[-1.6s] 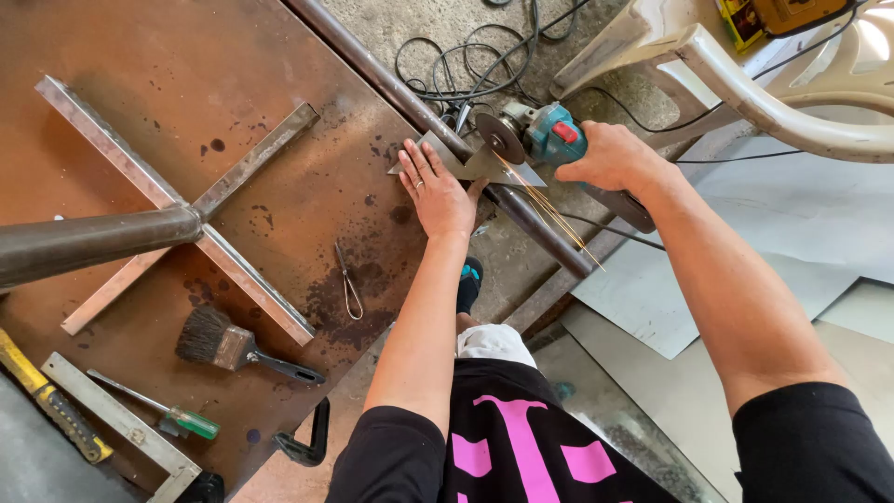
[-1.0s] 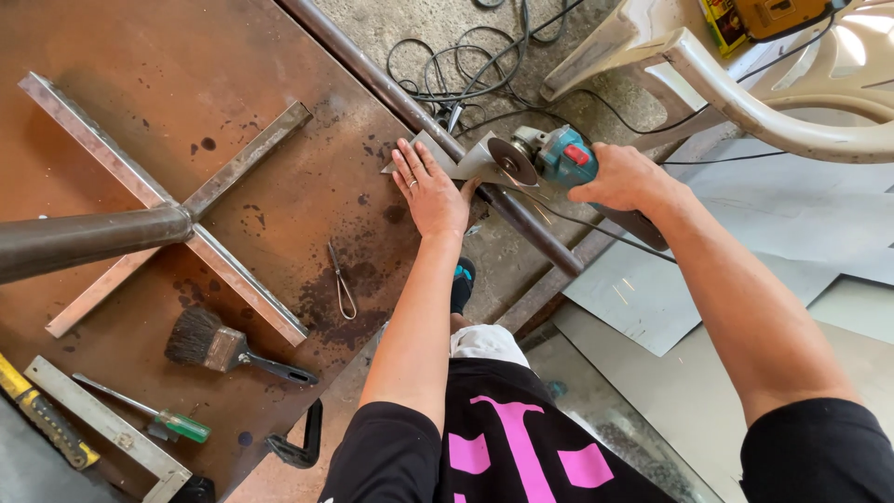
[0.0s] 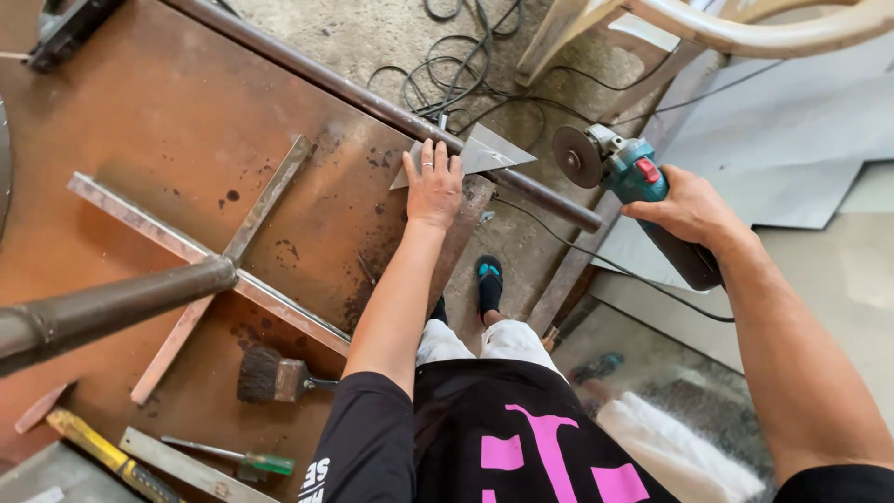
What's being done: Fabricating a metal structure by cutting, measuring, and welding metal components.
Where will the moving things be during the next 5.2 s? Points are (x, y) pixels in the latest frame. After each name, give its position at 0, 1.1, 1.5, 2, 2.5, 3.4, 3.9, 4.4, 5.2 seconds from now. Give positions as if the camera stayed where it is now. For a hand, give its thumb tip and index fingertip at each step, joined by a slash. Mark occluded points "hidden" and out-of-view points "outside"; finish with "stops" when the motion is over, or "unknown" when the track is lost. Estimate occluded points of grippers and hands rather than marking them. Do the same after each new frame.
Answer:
teal angle grinder: (640, 179) (576, 195) (565, 212) (559, 215) (554, 210) (503, 172) (525, 184) (544, 198) (503, 169)
zigzag sheet metal piece: (465, 158) (439, 196) (435, 218) (435, 214) (435, 215) (428, 214) stops
left hand: (457, 170)/(452, 159) (445, 206)/(425, 182) (441, 230)/(417, 209) (446, 221)/(379, 199) stops
right hand: (628, 212)/(651, 191) (574, 229)/(594, 197) (564, 246)/(581, 215) (562, 247)/(580, 220) (559, 242)/(577, 212) (510, 206)/(533, 175) (530, 220)/(555, 188) (553, 231)/(570, 202) (511, 203)/(534, 171)

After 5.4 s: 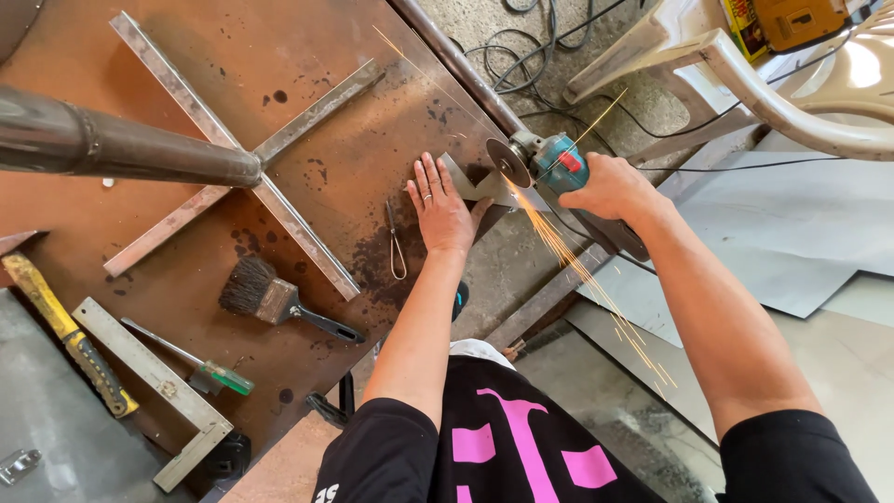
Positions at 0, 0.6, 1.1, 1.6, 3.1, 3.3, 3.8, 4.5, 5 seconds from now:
teal angle grinder: (564, 168) (586, 192) (599, 209) (573, 174) (619, 219) (627, 224) (604, 230) (599, 229) (597, 226)
right hand: (564, 201)/(594, 182) (587, 225)/(612, 201) (599, 242)/(621, 220) (574, 208)/(599, 186) (611, 250)/(636, 233) (619, 253)/(643, 237) (600, 257)/(620, 238) (595, 261)/(622, 243) (592, 258)/(620, 237)

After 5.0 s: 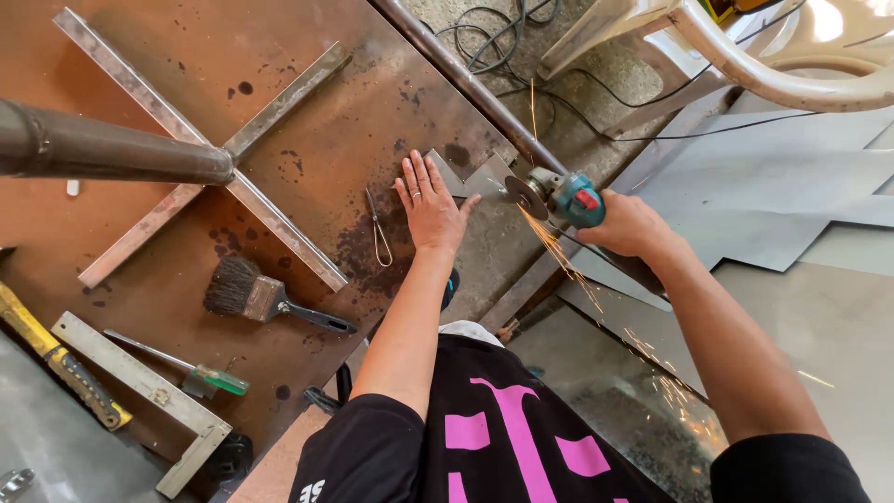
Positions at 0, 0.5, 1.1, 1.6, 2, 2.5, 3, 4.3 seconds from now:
teal angle grinder: (581, 204) (555, 170) (583, 204) (562, 176) (555, 163) (571, 184) (587, 203) (656, 218)
zigzag sheet metal piece: (467, 183) (465, 183) (469, 183) (470, 182) (471, 183) (469, 181) (472, 181) (454, 207)
left hand: (478, 199)/(424, 158) (476, 198)/(423, 159) (480, 198)/(424, 158) (480, 197)/(427, 157) (480, 197)/(427, 156) (480, 197)/(427, 155) (484, 197)/(429, 156) (464, 234)/(467, 242)
right hand: (578, 237)/(604, 214) (553, 204)/(582, 182) (581, 236)/(606, 215) (561, 209)/(589, 187) (555, 198)/(582, 176) (568, 217)/(596, 194) (584, 236)/(610, 215) (636, 242)/(659, 227)

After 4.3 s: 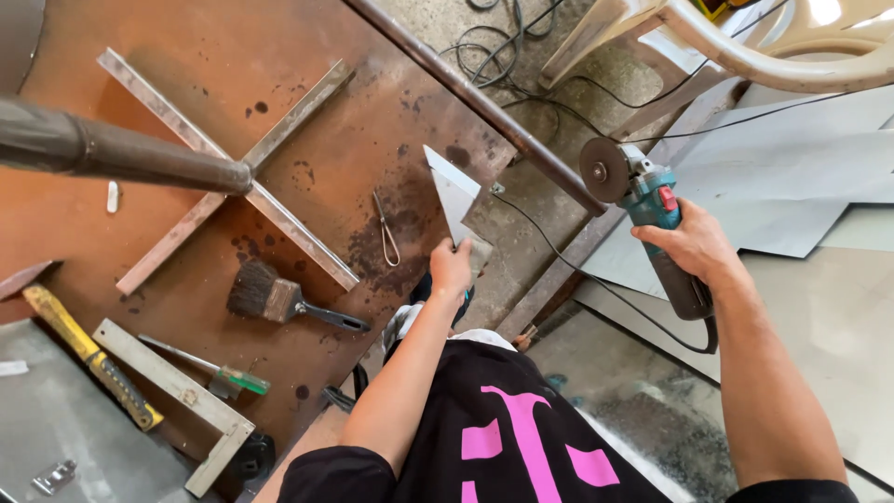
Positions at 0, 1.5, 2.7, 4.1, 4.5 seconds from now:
teal angle grinder: (654, 210) (551, 209) (551, 208) (532, 185) (528, 180)
right hand: (636, 233)/(657, 219) (552, 240)/(575, 214) (554, 239)/(578, 215) (534, 219)/(559, 188) (531, 213)/(556, 180)

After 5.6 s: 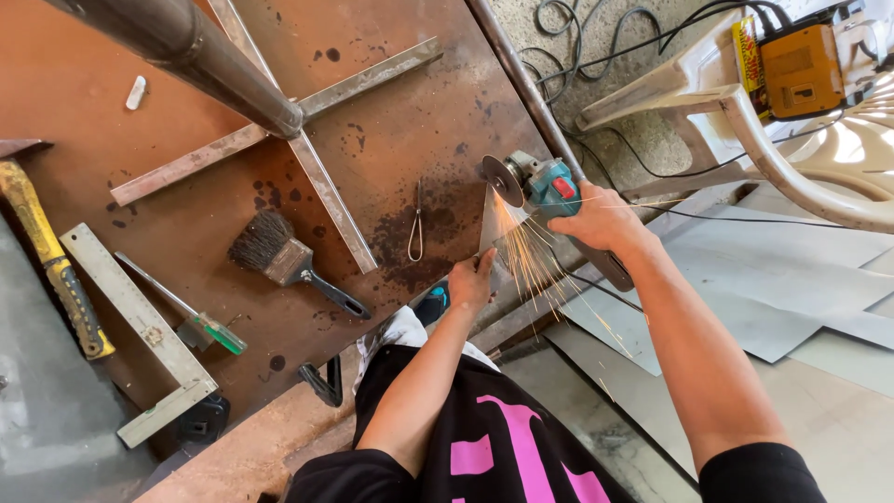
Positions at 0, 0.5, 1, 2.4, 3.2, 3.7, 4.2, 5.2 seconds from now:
teal angle grinder: (556, 193) (555, 190) (570, 215) (566, 212) (584, 242) (581, 232) (581, 234) (567, 207)
right hand: (552, 227)/(579, 198) (551, 224)/(580, 199) (566, 247)/(596, 225) (562, 243)/(589, 221) (577, 271)/(604, 254) (573, 263)/(600, 240) (576, 265)/(604, 244) (560, 239)/(586, 218)

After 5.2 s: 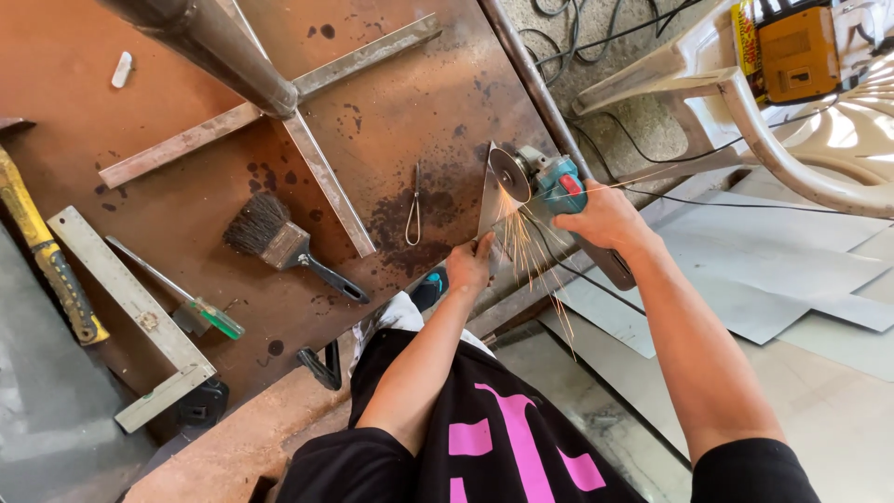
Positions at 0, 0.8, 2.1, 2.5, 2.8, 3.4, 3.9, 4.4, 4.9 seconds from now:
teal angle grinder: (563, 190) (604, 187) (529, 117) (524, 84) (517, 76) (481, 167) stops
zigzag sheet metal piece: (493, 208) (484, 212) (395, 249) (377, 271) (317, 277) (207, 396) stops
locking pliers: hidden hidden hidden hidden hidden hidden outside outside (79, 479)
left hand: (493, 233)/(489, 254) (488, 234)/(480, 250) (400, 283)/(393, 303) (387, 303)/(383, 316) (333, 305)/(330, 319) (168, 410)/(114, 409) outside outside outside
right hand: (556, 223)/(582, 202) (586, 216)/(603, 194) (515, 126)/(514, 118) (504, 102)/(522, 84) (496, 99)/(531, 66) (309, 292)/(312, 268) outside outside outside

